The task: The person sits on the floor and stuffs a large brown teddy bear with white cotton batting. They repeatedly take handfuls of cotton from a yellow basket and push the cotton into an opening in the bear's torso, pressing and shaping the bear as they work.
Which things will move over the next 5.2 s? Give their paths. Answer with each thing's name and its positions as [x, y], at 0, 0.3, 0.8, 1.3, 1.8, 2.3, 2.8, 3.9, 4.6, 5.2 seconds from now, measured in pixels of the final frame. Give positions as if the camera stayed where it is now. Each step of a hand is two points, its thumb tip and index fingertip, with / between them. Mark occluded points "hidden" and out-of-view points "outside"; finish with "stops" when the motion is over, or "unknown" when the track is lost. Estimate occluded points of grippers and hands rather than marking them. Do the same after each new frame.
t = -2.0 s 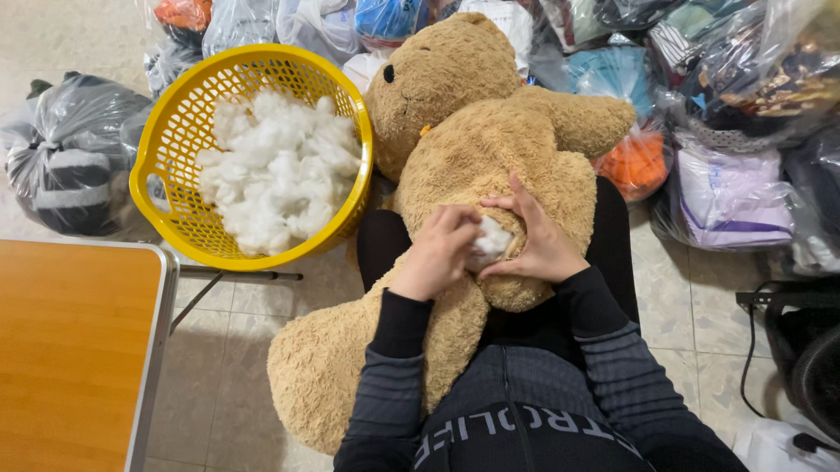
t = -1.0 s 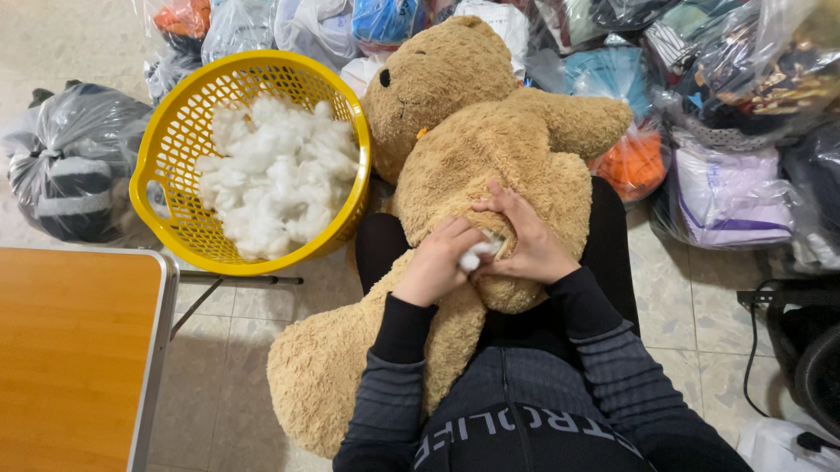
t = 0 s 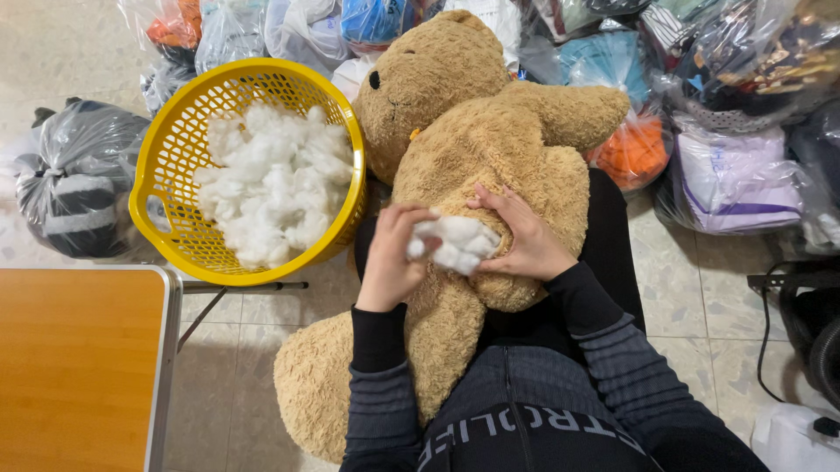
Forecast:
clump of white cotton: [451, 243] [474, 251] [477, 247] [459, 244] [387, 233] [291, 218] hidden hidden hidden hidden
left hand: [430, 243]/[433, 215] [490, 295]/[499, 228] [464, 256]/[475, 237] [451, 245]/[455, 237] [359, 232]/[359, 223] [266, 231]/[274, 210] [444, 246]/[445, 220] [442, 254]/[459, 241] [488, 282]/[502, 246] [458, 254]/[469, 237]
right hand: [471, 275]/[476, 183] [474, 272]/[478, 186] [471, 269]/[473, 190] [460, 270]/[471, 182] [466, 266]/[473, 186] [462, 267]/[472, 189] [469, 265]/[475, 190] [464, 274]/[471, 207] stops

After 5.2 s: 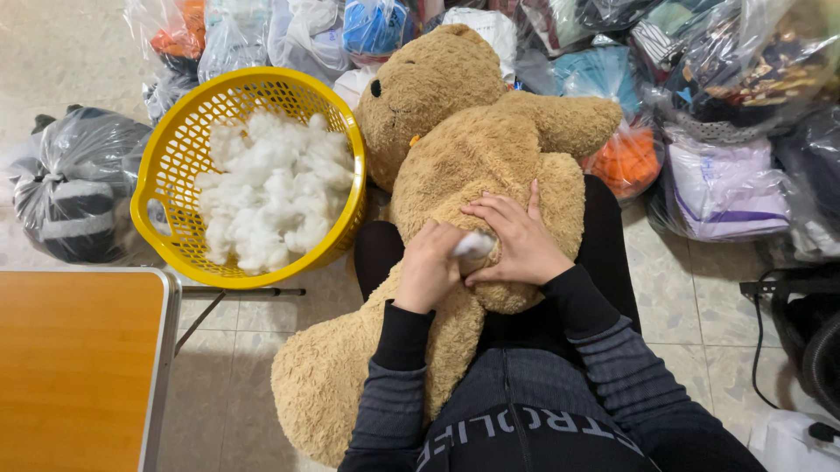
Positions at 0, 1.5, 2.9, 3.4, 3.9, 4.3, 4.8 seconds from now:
clump of white cotton: [472, 245] [449, 237] [455, 252] [445, 254] [439, 242] [441, 249] [411, 246]
left hand: [456, 255]/[467, 239] [425, 244]/[435, 216] [450, 265]/[453, 248] [444, 266]/[443, 253] [445, 244]/[432, 215] [437, 256]/[436, 238] [398, 228]/[402, 226]
right hand: [467, 285]/[465, 208] [469, 203]/[463, 208] [466, 199]/[462, 193] [467, 201]/[453, 189] [463, 291]/[458, 222] [464, 272]/[458, 232] [462, 263]/[460, 236]

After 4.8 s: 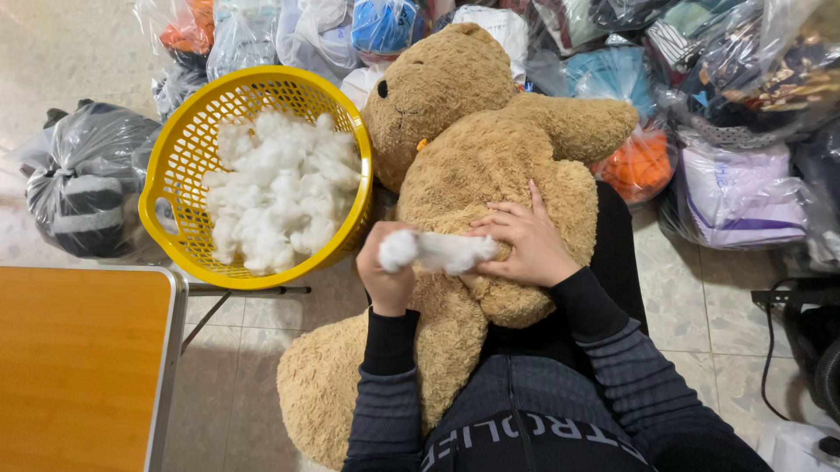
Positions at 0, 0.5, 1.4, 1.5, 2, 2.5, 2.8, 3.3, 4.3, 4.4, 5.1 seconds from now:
clump of white cotton: [423, 250] [350, 249] hidden hidden hidden hidden hidden hidden hidden hidden hidden
clump of white cotton: hidden [461, 254] [461, 254] [461, 254] [479, 246] [487, 252] [474, 254] [452, 251] [480, 263] [478, 263] [425, 254]
left hand: [410, 231]/[414, 230] [330, 233]/[340, 227] [338, 213]/[334, 196] [392, 223]/[387, 201] [484, 263]/[486, 225] [483, 261]/[488, 240] [469, 248]/[475, 238] [429, 237]/[433, 241] [483, 272]/[484, 256] [484, 268]/[480, 254] [429, 229]/[428, 233]
right hand: [473, 268]/[471, 240] [474, 264]/[468, 239] [475, 265]/[467, 236] [476, 265]/[467, 235] [477, 259]/[471, 226] [483, 291]/[468, 204] [481, 289]/[468, 219] [480, 290]/[470, 228] [485, 283]/[492, 177] [483, 289]/[491, 179] [479, 290]/[471, 198]

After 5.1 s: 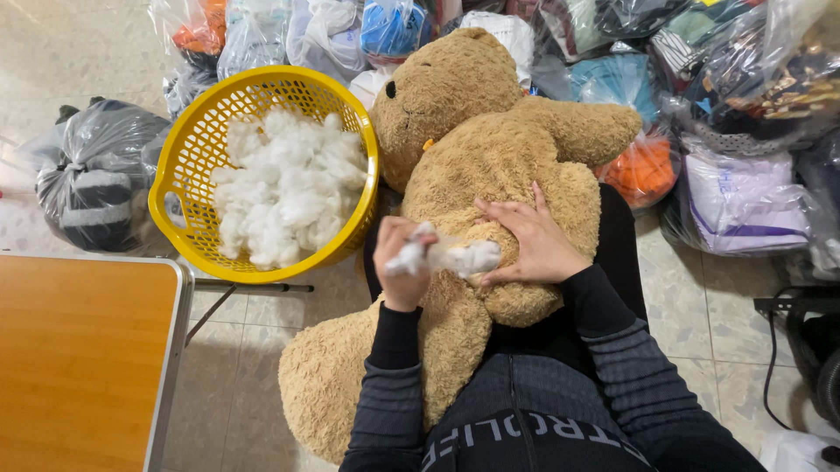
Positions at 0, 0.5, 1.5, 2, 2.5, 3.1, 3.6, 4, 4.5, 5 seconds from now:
yellow plastic basket: [265, 173] [265, 173] [265, 173] [265, 173] [265, 173] [265, 173] [265, 173] [265, 173] [261, 179] [276, 196]
clump of white cotton: [428, 254] [351, 251] hidden hidden hidden hidden hidden hidden hidden hidden
clump of white cotton: hidden [473, 260] [473, 260] [473, 262] [475, 260] [481, 257] [441, 254] [357, 210] hidden hidden
left hand: [432, 229]/[431, 234] [342, 229]/[327, 229] [300, 218]/[290, 207] [465, 286]/[475, 246] [453, 257]/[461, 249] [487, 277]/[494, 242] [438, 246]/[447, 241] [327, 196]/[340, 189] [374, 204]/[351, 183] [368, 251]/[359, 260]

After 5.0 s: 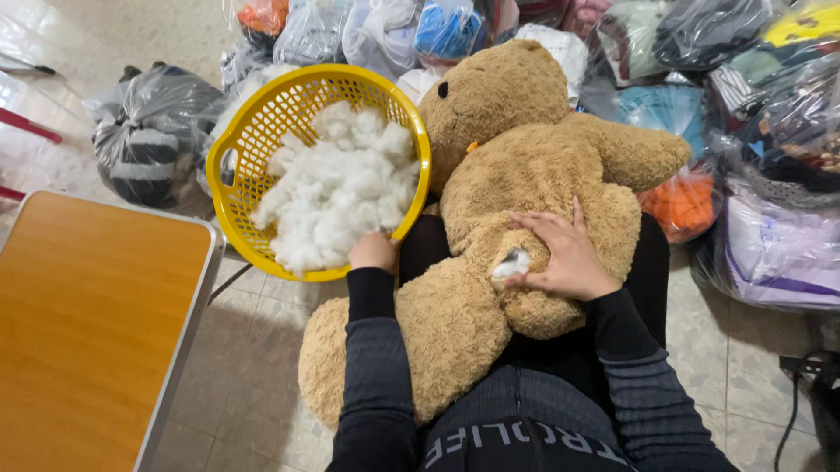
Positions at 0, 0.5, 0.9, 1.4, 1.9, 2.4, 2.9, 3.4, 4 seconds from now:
left hand: [397, 239]/[386, 247] [489, 217]/[479, 189] [508, 256]/[513, 232] [516, 274]/[512, 263] [503, 266]/[504, 259] [521, 273]/[517, 261] [507, 275]/[505, 267] [496, 265]/[499, 263] [525, 264]/[514, 258]
right hand: [507, 288]/[512, 217] [499, 290]/[505, 218] [499, 297]/[504, 194] [507, 293]/[510, 201] [509, 290]/[510, 207] [522, 245]/[514, 215] [530, 238]/[514, 220] [541, 236]/[519, 213] [537, 233]/[526, 217]

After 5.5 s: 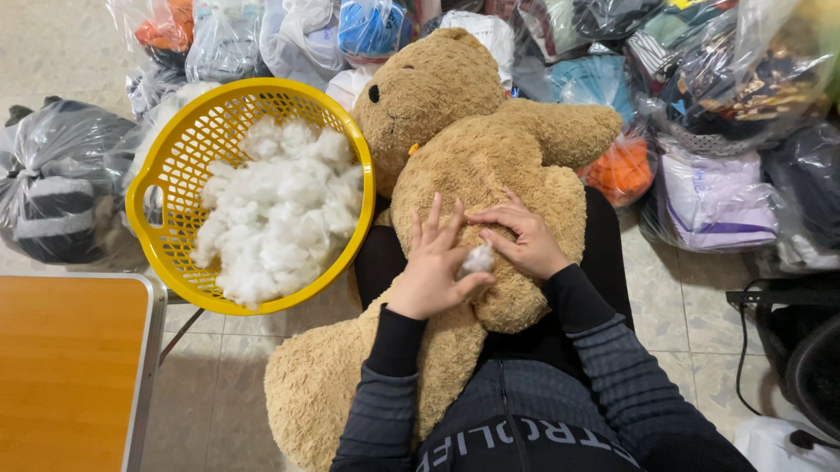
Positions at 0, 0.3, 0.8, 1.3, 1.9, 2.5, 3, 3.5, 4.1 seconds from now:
large brown teddy bear: [472, 190] [472, 192] [472, 193] [472, 192] [466, 191] [462, 191] [455, 196] [461, 192] [465, 193]
clump of white cotton: [478, 260] [476, 256] [469, 268] [449, 268] [455, 234] [411, 216] hidden hidden hidden
left hand: [490, 279]/[473, 259] [479, 265]/[468, 252] [458, 271]/[464, 264] [437, 265]/[441, 261] [437, 248]/[448, 222] [409, 240]/[398, 207] [346, 218]/[318, 192] [470, 280]/[468, 269] [470, 275]/[451, 272]
right hand: [482, 233]/[472, 221] [482, 234]/[472, 222] [483, 235]/[474, 225] [482, 234]/[470, 225] [478, 236]/[468, 214] [446, 248]/[438, 202] [455, 287]/[440, 222] [464, 314]/[455, 222] [458, 302]/[460, 221]

